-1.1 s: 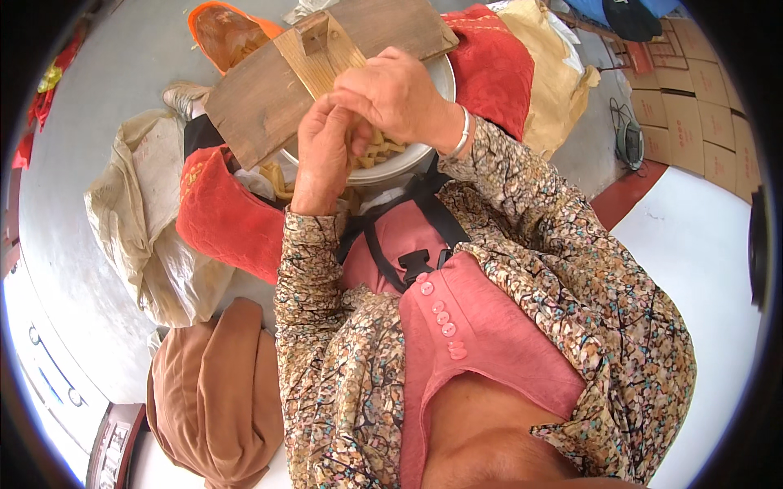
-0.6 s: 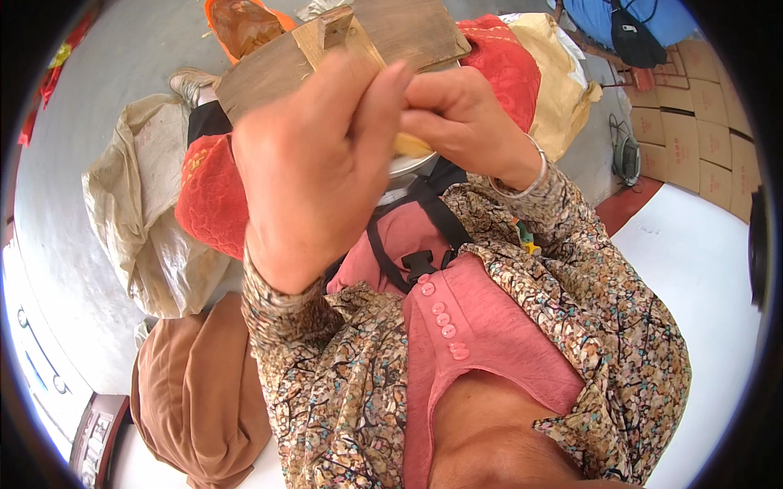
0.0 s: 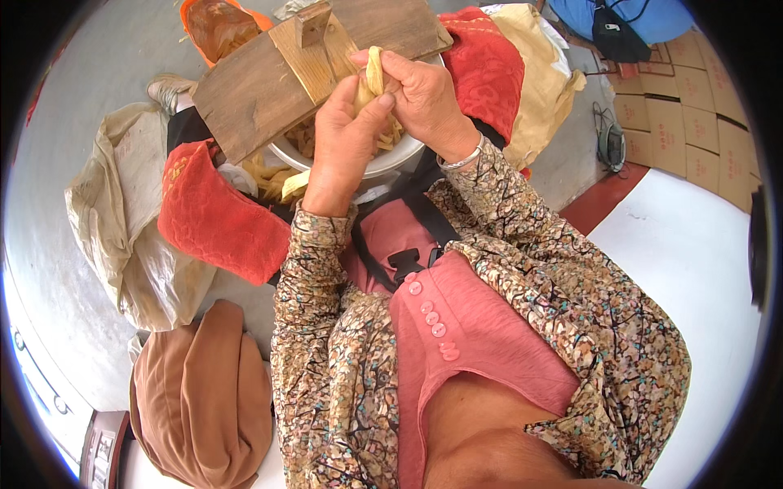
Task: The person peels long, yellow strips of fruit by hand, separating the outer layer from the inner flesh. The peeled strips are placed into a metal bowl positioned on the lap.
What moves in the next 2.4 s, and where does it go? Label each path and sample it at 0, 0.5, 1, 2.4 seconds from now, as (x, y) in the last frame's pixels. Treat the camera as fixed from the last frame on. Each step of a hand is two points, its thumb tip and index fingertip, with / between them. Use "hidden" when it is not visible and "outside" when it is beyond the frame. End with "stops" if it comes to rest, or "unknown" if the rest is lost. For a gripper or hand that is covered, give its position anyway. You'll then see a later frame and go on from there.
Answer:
pale yellow fruit strip: (372, 76) (376, 135) (363, 125) (370, 143)
left hand: (390, 96)/(389, 86) (360, 144)/(363, 124) (369, 131)/(368, 120) (364, 150)/(371, 162)
right hand: (371, 72)/(363, 60) (369, 126)/(356, 144) (367, 126)/(360, 123) (385, 148)/(394, 132)

